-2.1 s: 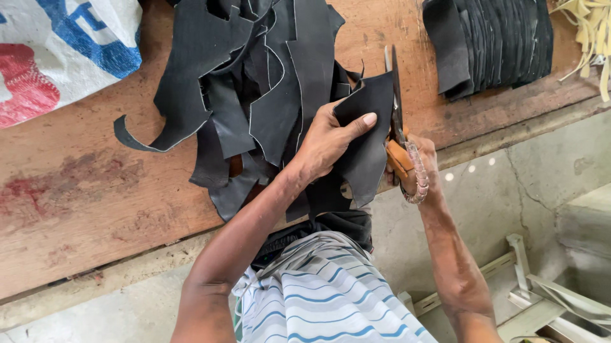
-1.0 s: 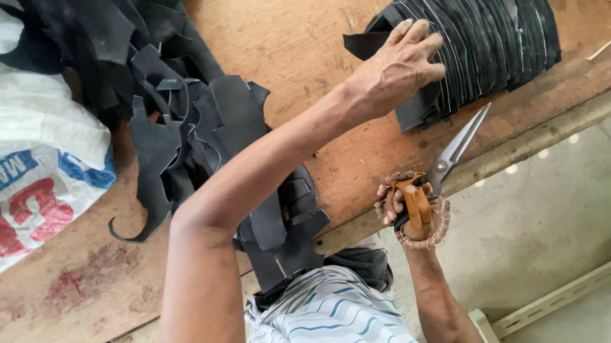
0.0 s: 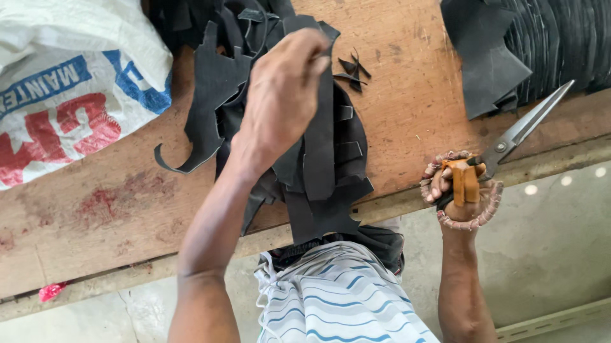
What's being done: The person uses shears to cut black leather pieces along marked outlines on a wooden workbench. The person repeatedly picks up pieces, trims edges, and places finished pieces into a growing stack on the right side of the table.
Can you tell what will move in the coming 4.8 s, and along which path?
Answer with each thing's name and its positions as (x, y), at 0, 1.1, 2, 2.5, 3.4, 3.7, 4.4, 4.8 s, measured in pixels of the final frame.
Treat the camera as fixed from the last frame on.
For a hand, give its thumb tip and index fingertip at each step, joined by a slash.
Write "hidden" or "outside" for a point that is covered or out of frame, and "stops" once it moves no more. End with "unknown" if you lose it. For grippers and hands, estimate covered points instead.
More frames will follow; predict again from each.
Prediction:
large shears with wrapped handles: (492, 157) (471, 139) (441, 174) (430, 173) (417, 175) (419, 171) (442, 178) (426, 180)
long black leather strip: (320, 133) (343, 96) (368, 85) (399, 112) (384, 149) (389, 157) (342, 123) (345, 88)
left hand: (319, 60)/(319, 55) (330, 91)/(320, 78) (371, 83)/(381, 66) (395, 112)/(402, 115) (394, 131)/(398, 142) (399, 142)/(395, 155) (322, 128)/(320, 112) (374, 118)/(374, 101)
right hand: (508, 182)/(447, 175) (446, 151)/(454, 150) (427, 194)/(421, 173) (415, 192)/(417, 178) (409, 196)/(402, 190) (410, 192)/(406, 186) (418, 198)/(419, 191) (412, 204)/(412, 184)

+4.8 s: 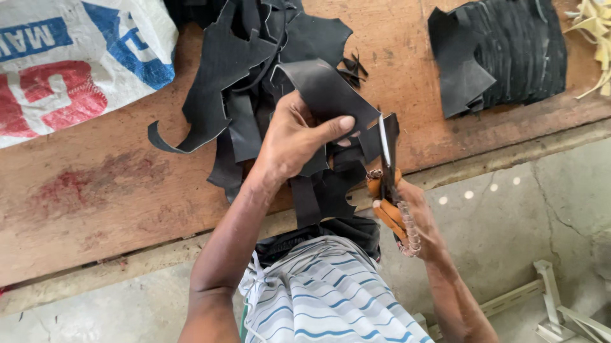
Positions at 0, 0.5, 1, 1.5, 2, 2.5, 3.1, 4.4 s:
large shears with wrapped handles: (390, 183) (398, 172) (400, 171) (413, 172) (412, 173) (410, 173) (406, 175) (414, 170)
long black leather strip: (327, 91) (369, 82) (370, 83) (383, 87) (380, 85) (378, 84) (373, 86) (386, 80)
left hand: (351, 120)/(350, 106) (384, 125)/(383, 85) (388, 125)/(386, 90) (396, 125)/(389, 72) (398, 123)/(388, 81) (393, 122)/(386, 79) (386, 125)/(380, 84) (398, 121)/(395, 66)
right hand: (378, 205)/(377, 187) (385, 193)/(383, 180) (385, 190)/(388, 182) (394, 193)/(396, 185) (398, 197)/(398, 189) (394, 199)/(394, 191) (387, 194)/(389, 185) (396, 187)/(396, 180)

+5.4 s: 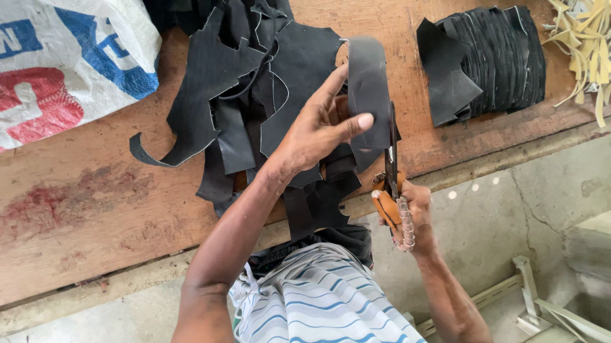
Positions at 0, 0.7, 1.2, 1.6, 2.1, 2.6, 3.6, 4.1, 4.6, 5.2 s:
large shears with wrapped handles: (392, 171) (391, 161) (392, 162) (392, 163) (392, 157) (395, 157) (392, 153) (394, 155) (390, 159) (395, 159)
long black leather strip: (368, 93) (366, 75) (367, 76) (366, 77) (372, 74) (373, 78) (377, 85) (373, 92) (371, 98) (377, 107)
left hand: (368, 122)/(362, 64) (370, 109)/(352, 42) (372, 111)/(353, 44) (370, 113)/(355, 47) (374, 106)/(369, 54) (375, 106)/(369, 49) (375, 111)/(374, 59) (372, 111)/(372, 59) (372, 109)/(371, 85) (375, 113)/(375, 96)
right hand: (376, 197)/(376, 194) (370, 175)/(370, 169) (374, 182)/(370, 175) (377, 187)/(372, 180) (373, 174)/(372, 165) (382, 176)/(375, 169) (375, 168)/(373, 166) (380, 172)/(374, 170) (378, 179)/(372, 178) (380, 173)/(378, 171)

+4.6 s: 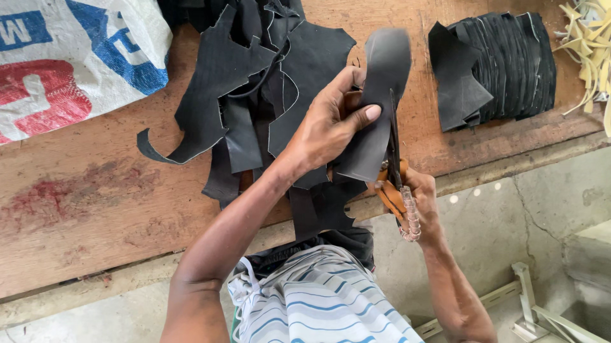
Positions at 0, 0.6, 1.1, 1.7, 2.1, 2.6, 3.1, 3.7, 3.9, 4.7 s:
large shears with wrapped handles: (396, 162) (401, 162) (402, 160) (400, 158) (407, 153) (407, 155) (408, 154) (402, 159) (401, 163) (387, 170)
long black leather strip: (380, 100) (386, 109) (386, 109) (385, 111) (387, 117) (388, 122) (389, 122) (384, 125) (384, 134) (370, 147)
left hand: (381, 111)/(381, 87) (384, 115)/(384, 98) (386, 120)/(386, 101) (382, 118)/(385, 103) (383, 117)/(388, 106) (380, 121)/(387, 114) (381, 120)/(392, 109) (377, 126)/(388, 113) (379, 123)/(390, 109) (358, 154)/(365, 138)
right hand: (384, 181)/(378, 180) (386, 175)/(383, 174) (385, 173)/(384, 169) (384, 170)/(384, 169) (377, 164)/(371, 156) (375, 172)/(367, 162) (378, 176)/(369, 168) (383, 184)/(377, 180) (383, 189)/(379, 190) (357, 203)/(361, 185)

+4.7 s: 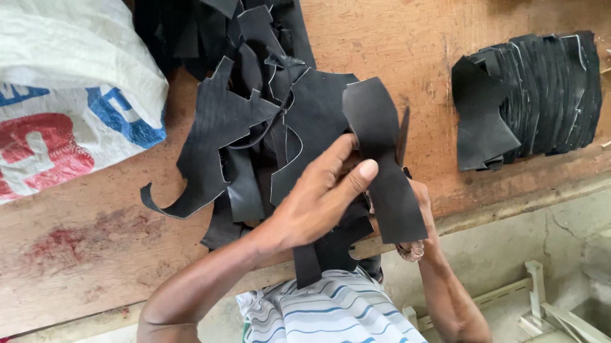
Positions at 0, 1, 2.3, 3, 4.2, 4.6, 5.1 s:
large shears with wrapped handles: (402, 171) (385, 164) (393, 155) (406, 148) (415, 158) (420, 145) (421, 144)
long black leather strip: (384, 158) (370, 138) (374, 126) (386, 123) (394, 134) (402, 137) (402, 136)
left hand: (370, 168)/(378, 146) (360, 111)/(370, 104) (362, 104)/(375, 100) (378, 96)/(389, 102) (389, 100)/(403, 101) (397, 90)/(410, 86) (397, 88)/(411, 89)
right hand: (369, 204)/(374, 186) (369, 180)/(363, 164) (378, 171)/(375, 160) (391, 166)/(388, 164) (398, 184)/(396, 184) (397, 167)/(396, 157) (395, 165)/(398, 151)

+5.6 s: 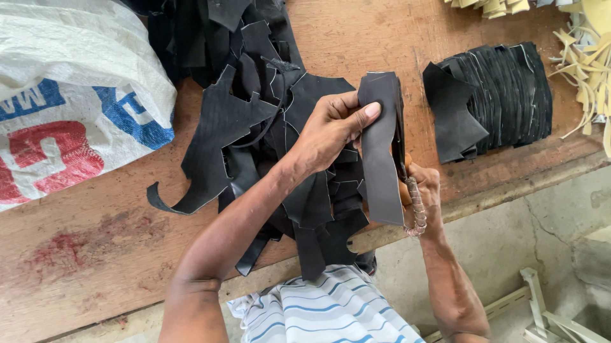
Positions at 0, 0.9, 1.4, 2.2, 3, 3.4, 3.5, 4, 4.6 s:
large shears with wrapped handles: (402, 157) (397, 156) (383, 159) (436, 217) (410, 201) (423, 193) (423, 190) (408, 180) (411, 172)
long black leather strip: (380, 146) (381, 160) (364, 158) (422, 121) (437, 108) stops
short black leather offcut: hidden hidden hidden (354, 200) (354, 200) (379, 183) (378, 171) (370, 120) (355, 79)
left hand: (374, 107)/(386, 110) (378, 112)/(391, 111) (366, 116)/(374, 121) (409, 143)/(428, 157) (369, 170)/(379, 153) (378, 172)/(374, 156) (378, 159)/(373, 144) (369, 108)/(370, 94) (349, 111)/(349, 97)
right hand: (381, 183)/(379, 171) (382, 169)/(380, 173) (379, 178)/(373, 181) (418, 233)/(404, 212) (387, 202)/(386, 198) (403, 198)/(397, 189) (403, 195)/(396, 187) (387, 183)/(383, 178) (392, 179)/(385, 174)

